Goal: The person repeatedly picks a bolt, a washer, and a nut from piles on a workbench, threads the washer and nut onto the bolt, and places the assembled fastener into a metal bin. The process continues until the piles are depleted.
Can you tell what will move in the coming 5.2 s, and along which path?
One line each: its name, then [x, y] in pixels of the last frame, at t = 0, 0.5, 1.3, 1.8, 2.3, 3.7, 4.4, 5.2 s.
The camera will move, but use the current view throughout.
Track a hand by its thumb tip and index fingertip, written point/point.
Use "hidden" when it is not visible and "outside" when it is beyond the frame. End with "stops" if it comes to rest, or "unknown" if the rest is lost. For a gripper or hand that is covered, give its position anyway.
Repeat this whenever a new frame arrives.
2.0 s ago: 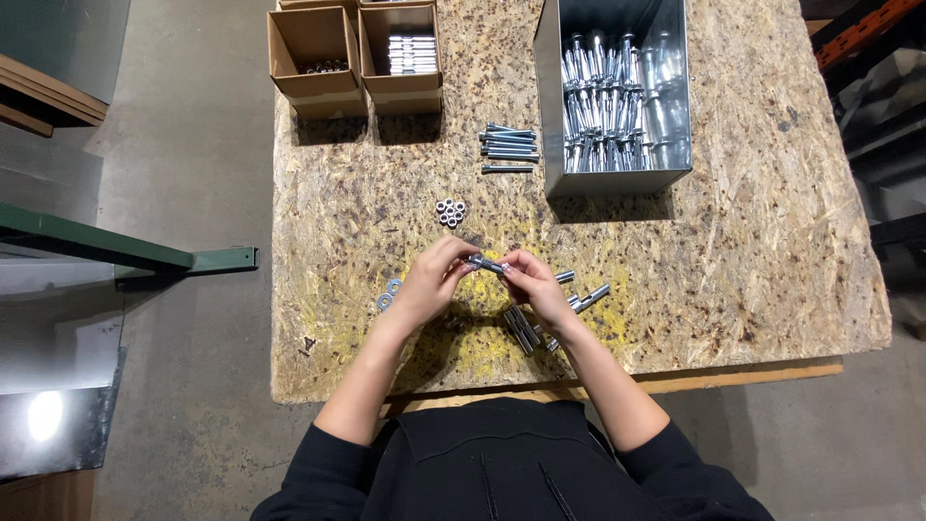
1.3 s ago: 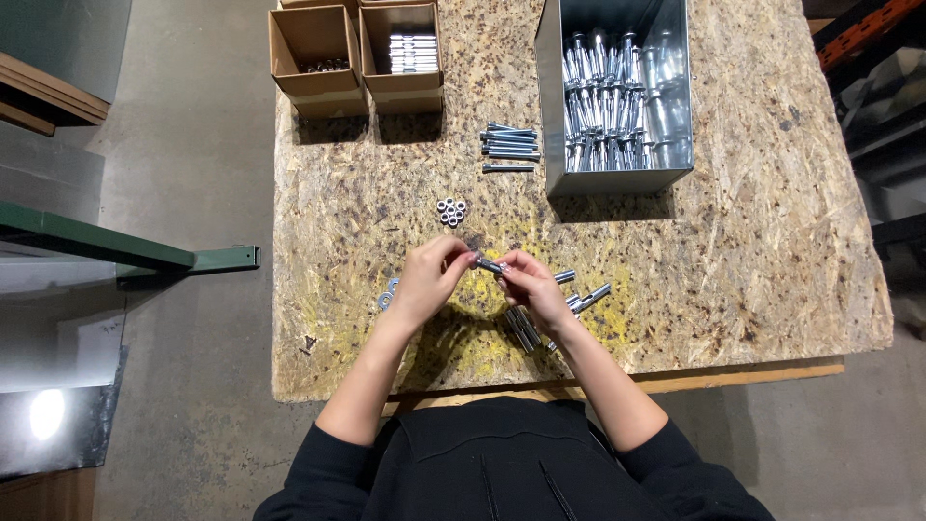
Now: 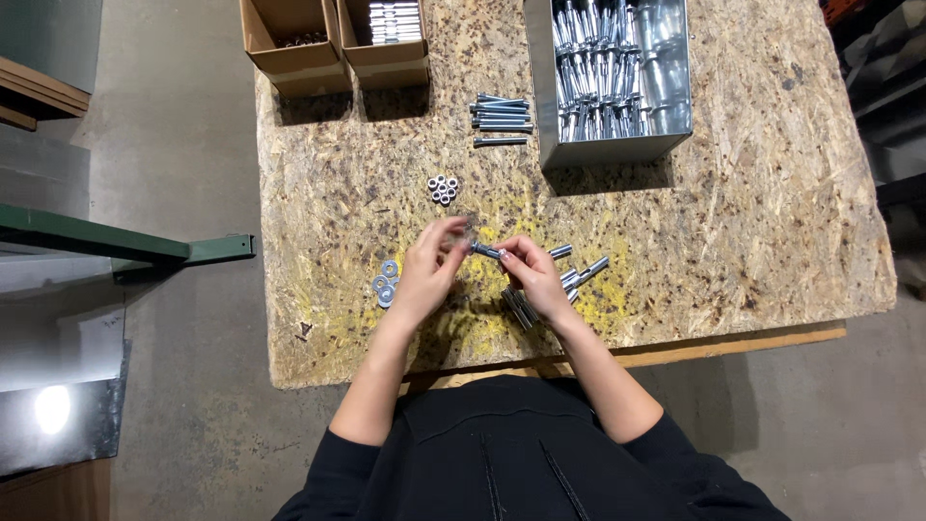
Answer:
sleeved anchor bolt with washer and nut: [486, 250] [491, 249] [513, 248] [639, 57] [571, 94] hidden hidden hidden
metal anchor sleeve: [558, 252] [558, 252] [558, 252] [558, 252] [558, 252] hidden [412, 245] [445, 221]
steel bolt: [501, 142] [501, 142] [501, 142] [501, 142] [501, 142] [501, 142] [476, 179] [444, 225]
left hand: [467, 243]/[472, 220] [476, 249]/[478, 253] [503, 240]/[493, 254] [435, 243]/[440, 249] [435, 245]/[441, 249] [527, 258]/[521, 250] [414, 261]/[407, 254] [438, 243]/[430, 237]
right hand: [505, 255]/[496, 247] [510, 255]/[499, 248] [520, 262]/[513, 260] [625, 59]/[652, 11] [560, 110]/[563, 94] [520, 206]/[518, 196] [492, 153]/[480, 140] [474, 214]/[467, 197]

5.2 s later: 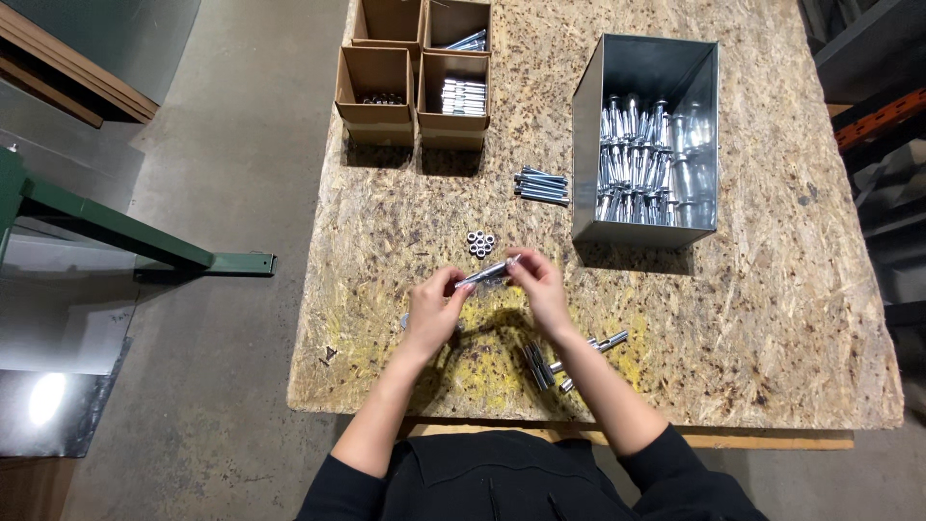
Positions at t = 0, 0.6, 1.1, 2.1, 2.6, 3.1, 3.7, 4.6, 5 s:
metal anchor sleeve: [491, 271] [513, 282] [541, 279] [511, 293] [502, 293] [511, 283] [512, 283] [520, 283] [513, 289]
steel bolt: [480, 275] [510, 282] [539, 278] [509, 293] [500, 292] [511, 283] [512, 283] [518, 285] [511, 290]
flat steel washer: hidden hidden hidden [417, 306] [460, 282] [495, 277] [497, 277] [503, 278] [493, 286]
steel hex nut: hidden hidden hidden [466, 253] [466, 253] [466, 253] [466, 253] [484, 267] [489, 285]
left hand: [474, 290]/[468, 284] [490, 273]/[494, 264] [470, 258]/[466, 249] [431, 318]/[414, 303] [465, 280]/[458, 274] [493, 281]/[496, 261] [495, 281]/[499, 256] [484, 274]/[483, 262] [491, 289]/[489, 292]
right hand: [511, 269]/[507, 252] [531, 286]/[521, 277] [561, 285]/[552, 279] [530, 297]/[520, 291] [521, 297]/[511, 292] [526, 289]/[518, 282] [525, 288]/[518, 281] [538, 291]/[530, 282] [532, 292]/[524, 283]

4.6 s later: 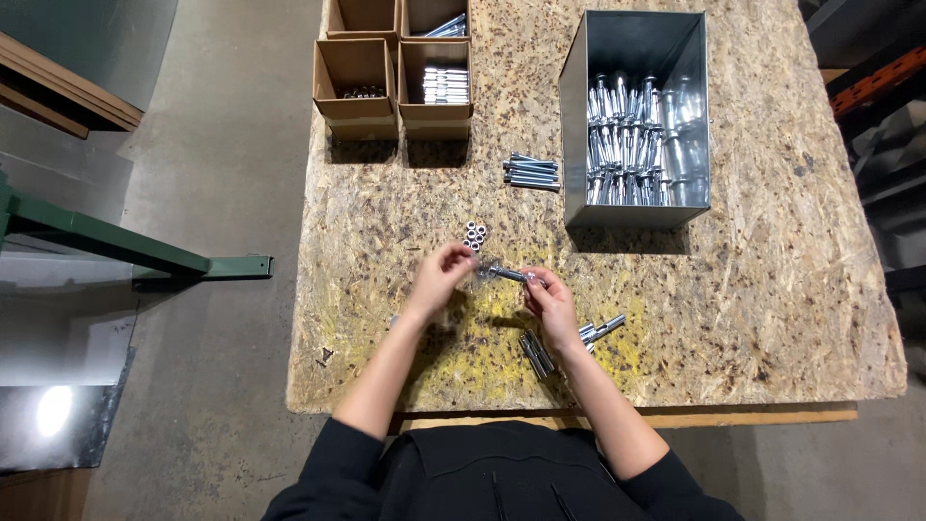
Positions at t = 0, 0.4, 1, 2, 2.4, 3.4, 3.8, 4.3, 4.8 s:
metal anchor sleeve: [511, 275] [503, 282] [502, 282] [500, 284] [499, 284] [528, 282] [667, 134] [639, 84] hidden
steel bolt: [511, 275] [503, 282] [502, 282] [500, 284] [499, 284] [528, 282] [667, 134] [639, 84] hidden
flat steel washer: [495, 269] [485, 279] [484, 281] [482, 281] [480, 282] [523, 269] hidden hidden hidden
steel hex nut: [475, 259] [480, 277] [480, 281] [478, 280] [477, 280] [522, 266] hidden hidden hidden
left hand: [476, 266]/[474, 255] [482, 281]/[481, 285] [485, 286]/[485, 274] [480, 283]/[483, 276] [479, 278]/[480, 276] [513, 275]/[509, 276] [481, 261]/[485, 264] [443, 255]/[450, 252] [448, 258]/[455, 253]
right hand: [530, 281]/[522, 272] [525, 282]/[515, 274] [523, 284]/[513, 279] [519, 286]/[510, 280] [517, 287]/[508, 281] [532, 303]/[521, 271] [653, 135]/[679, 86] [631, 96]/[645, 63] [661, 74]/[652, 65]

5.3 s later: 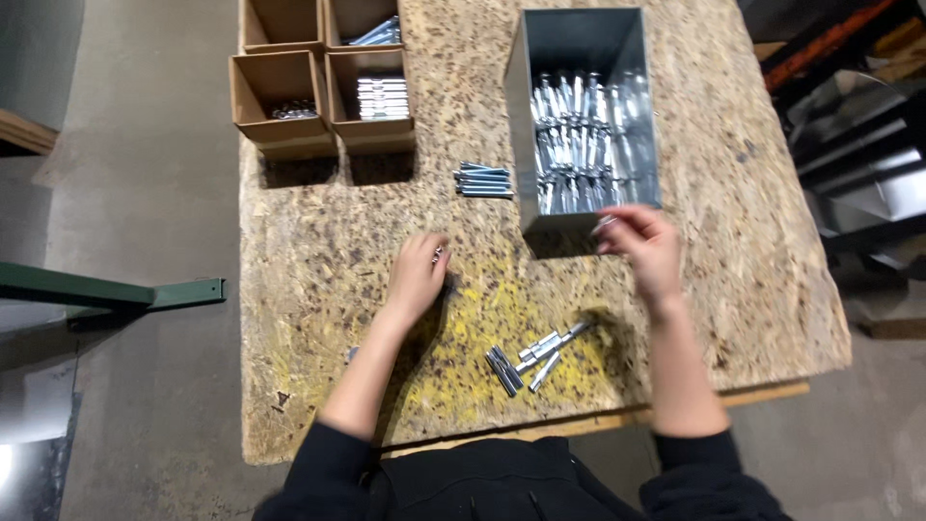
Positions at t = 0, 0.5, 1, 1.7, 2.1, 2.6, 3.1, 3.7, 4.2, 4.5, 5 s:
metal anchor sleeve: [574, 331] [574, 331] [566, 335] [542, 261] [476, 280] [491, 264] [473, 271] [468, 282] [474, 299] [458, 308] [444, 308]
steel bolt: hidden hidden hidden [455, 296] [415, 301] [447, 302] [444, 308] [467, 292] [473, 303] [456, 311] [443, 310]
flat steel washer: [375, 334] [375, 334] [375, 334] [375, 334] [375, 334] [375, 334] [375, 334] [375, 334] [374, 330] [375, 326] [424, 302]
left hand: [448, 252]/[450, 242] [490, 199]/[494, 193] [490, 219]/[491, 215] [454, 311]/[458, 295] [428, 309]/[419, 299] [439, 319]/[430, 310] [451, 318]/[444, 306] [463, 329]/[438, 316] [379, 346]/[366, 329] [383, 334]/[369, 324] [424, 303]/[428, 296]
right hand: [607, 225]/[603, 209] [577, 320]/[578, 306] [579, 339]/[571, 326] [547, 282]/[545, 266] [481, 297]/[475, 284] [489, 279]/[487, 265] [467, 286]/[468, 271] [463, 302]/[462, 283] [474, 319]/[472, 304] [459, 331]/[456, 313] [456, 333]/[452, 312]

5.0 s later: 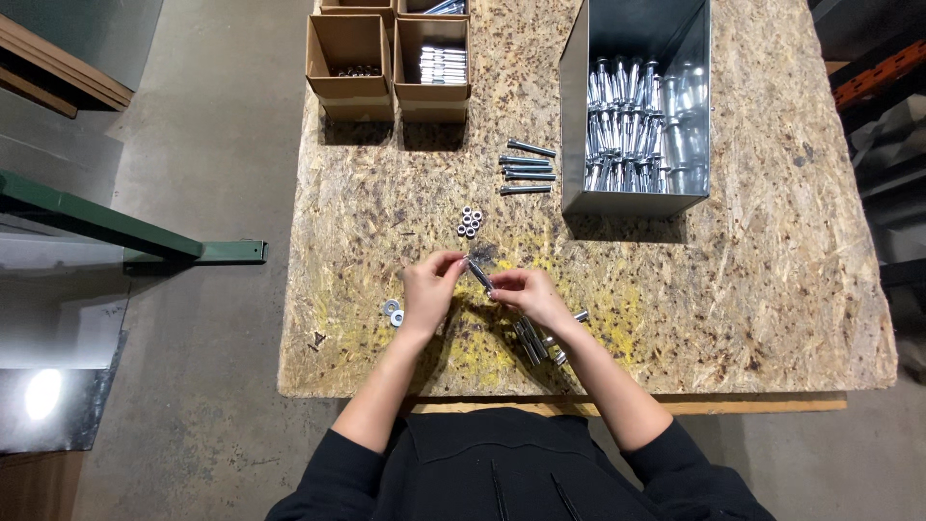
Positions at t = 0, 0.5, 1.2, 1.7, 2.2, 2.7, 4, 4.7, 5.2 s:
metal anchor sleeve: [480, 276] [492, 257] [498, 247] [498, 253] [499, 265] [496, 264] [546, 258] [618, 105] hidden
steel bolt: [480, 276] [491, 256] [498, 247] [498, 253] [499, 265] [496, 264] [546, 258] [618, 105] hidden
flat steel washer: [466, 259] [485, 247] [490, 239] [490, 249] [490, 260] [486, 258] [539, 246] hidden hidden
steel hex nut: [462, 230] [462, 228] [484, 236] [484, 248] [486, 259] [481, 255] [536, 244] hidden hidden
left hand: [464, 265]/[468, 258] [459, 233]/[462, 220] [488, 240]/[484, 229] [485, 252]/[479, 249] [490, 262]/[496, 251] [481, 250]/[480, 250] [522, 244]/[522, 245] [456, 241]/[463, 245] [451, 245]/[457, 250]
right hand: [491, 299]/[488, 279] [503, 276]/[500, 255] [509, 258]/[500, 251] [509, 263]/[505, 253] [505, 268]/[497, 260] [504, 271]/[496, 261] [541, 259]/[531, 255] [612, 120]/[617, 98] [661, 80]/[660, 69]

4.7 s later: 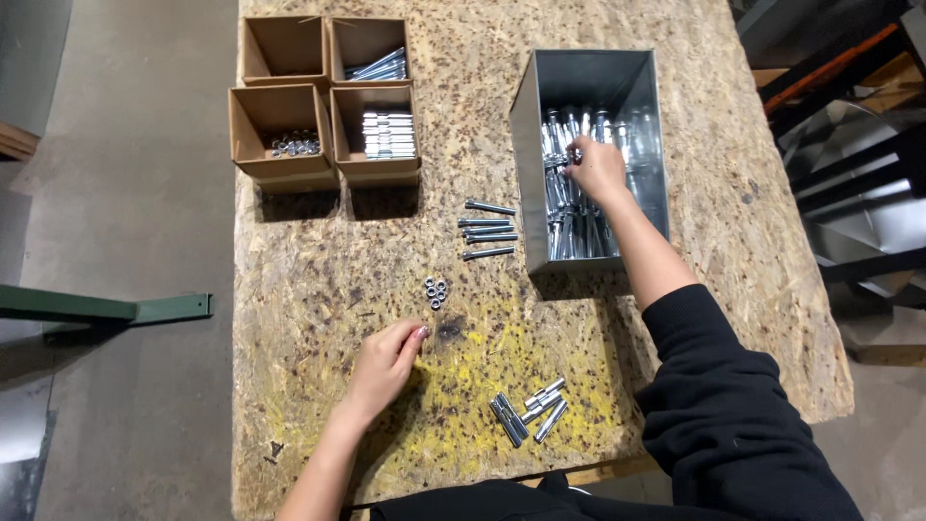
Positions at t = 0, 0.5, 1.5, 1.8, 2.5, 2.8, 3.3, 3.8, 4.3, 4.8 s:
steel bolt: [489, 253] [489, 253] [493, 272] [458, 325] [424, 380] [446, 385] [448, 377] [467, 356] [498, 354] [478, 382]
metal anchor sleeve: hidden hidden hidden hidden [497, 384] [495, 334] [468, 343] [469, 349] [499, 349] [477, 379]
flat steel washer: hidden hidden hidden hidden hidden hidden hidden hidden [376, 385] [427, 355]
left hand: [420, 334]/[428, 335] [416, 338]/[423, 342] [473, 282]/[467, 273] [444, 341]/[438, 332] [405, 394]/[411, 385] [429, 400]/[435, 389] [445, 392]/[441, 378] [452, 388]/[432, 385] [382, 395]/[367, 383] [429, 364]/[429, 357]
right hand: [568, 171]/[571, 150] [616, 145]/[614, 134] [544, 436]/[543, 427] [496, 416]/[501, 397] [483, 391]/[493, 384] [510, 318]/[506, 310] [487, 325]/[486, 313] [460, 362]/[454, 346] [492, 378]/[484, 351] [488, 414]/[481, 375]

